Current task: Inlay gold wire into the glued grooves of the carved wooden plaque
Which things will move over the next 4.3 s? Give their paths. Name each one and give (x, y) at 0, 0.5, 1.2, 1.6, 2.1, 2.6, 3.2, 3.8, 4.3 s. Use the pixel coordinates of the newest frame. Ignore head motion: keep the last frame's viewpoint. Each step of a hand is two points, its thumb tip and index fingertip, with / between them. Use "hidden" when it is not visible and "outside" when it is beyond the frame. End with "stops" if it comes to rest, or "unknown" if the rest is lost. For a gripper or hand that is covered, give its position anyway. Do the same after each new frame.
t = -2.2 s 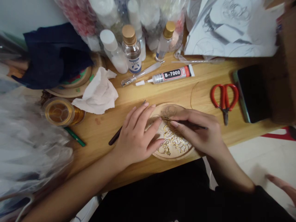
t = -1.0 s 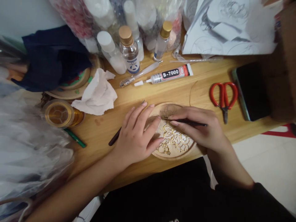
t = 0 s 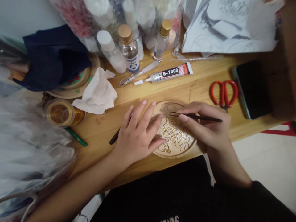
black tweezers: (196, 117) (203, 111) (198, 114) (187, 120) stops
left hand: (166, 138)/(161, 117) (164, 136)/(162, 116) (167, 142)/(164, 117) (169, 143)/(162, 118) (169, 144)/(161, 118) (168, 143)/(162, 118) (167, 142)/(162, 117) (167, 141)/(162, 117) (166, 140)/(162, 117)
right hand: (179, 117)/(179, 115) (187, 109)/(189, 107) (181, 114)/(182, 111) (173, 122)/(171, 117) (173, 122)/(172, 117) (174, 120)/(173, 117) (173, 120)/(171, 117) (175, 121)/(173, 118) (175, 121)/(174, 118)

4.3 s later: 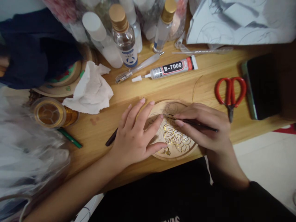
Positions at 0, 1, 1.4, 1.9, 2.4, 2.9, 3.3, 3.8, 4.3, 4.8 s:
black tweezers: (192, 122) (185, 142) (179, 135) (192, 134) (193, 126) (195, 124) (191, 128) (189, 127) (187, 128) (186, 129)
right hand: (177, 123)/(176, 121) (176, 138)/(172, 131) (174, 133)/(169, 127) (178, 130)/(178, 126) (176, 125)/(177, 120) (177, 123)/(178, 118) (176, 127)/(176, 123) (176, 126)/(175, 123) (173, 128)/(169, 125) (173, 127)/(169, 126)

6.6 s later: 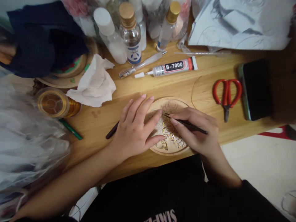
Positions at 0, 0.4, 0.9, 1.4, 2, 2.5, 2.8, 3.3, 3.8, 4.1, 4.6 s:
black tweezers: (186, 123) (186, 123) (190, 122) (202, 118) (186, 137) (222, 139) (191, 136) (185, 127) (179, 125) stops
round carved wooden plaque: (169, 126) (169, 126) (169, 126) (169, 126) (172, 130) (179, 124) (179, 121) stops
left hand: (164, 134)/(161, 112) (164, 136)/(161, 112) (164, 136)/(161, 112) (164, 135)/(161, 111) (164, 136)/(162, 112) (159, 128)/(161, 114) (158, 128)/(162, 111) (158, 128)/(162, 111) (160, 128)/(162, 112) (162, 131)/(162, 112) (163, 132)/(162, 112)
right hand: (172, 123)/(170, 120) (173, 123)/(170, 121) (175, 121)/(174, 117) (190, 113)/(188, 109) (177, 135)/(175, 127) (204, 137)/(208, 124) (186, 143)/(183, 133) (179, 126)/(176, 116) (177, 122)/(172, 115) (177, 121)/(170, 115) (176, 121)/(169, 117)

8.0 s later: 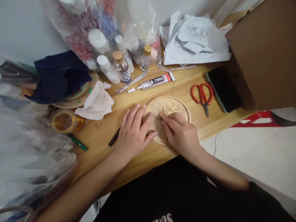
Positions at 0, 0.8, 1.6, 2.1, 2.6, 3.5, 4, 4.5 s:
black tweezers: (166, 123) (166, 123) (184, 118) (190, 120) hidden hidden hidden hidden
left hand: (155, 130)/(152, 115) (155, 130)/(153, 116) (156, 133)/(156, 130) (183, 158)/(174, 149) unknown
right hand: (165, 122)/(161, 119) (166, 121)/(161, 119) (181, 118)/(176, 113) (187, 119)/(181, 116) unknown

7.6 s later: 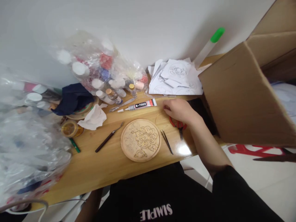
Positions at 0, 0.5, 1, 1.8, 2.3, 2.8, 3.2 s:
right hand: (166, 109)/(165, 110) (166, 109)/(164, 110) (163, 110)/(163, 111) (162, 109)/(163, 112) (162, 108)/(164, 113) (171, 102)/(173, 107) (176, 110)/(183, 114)

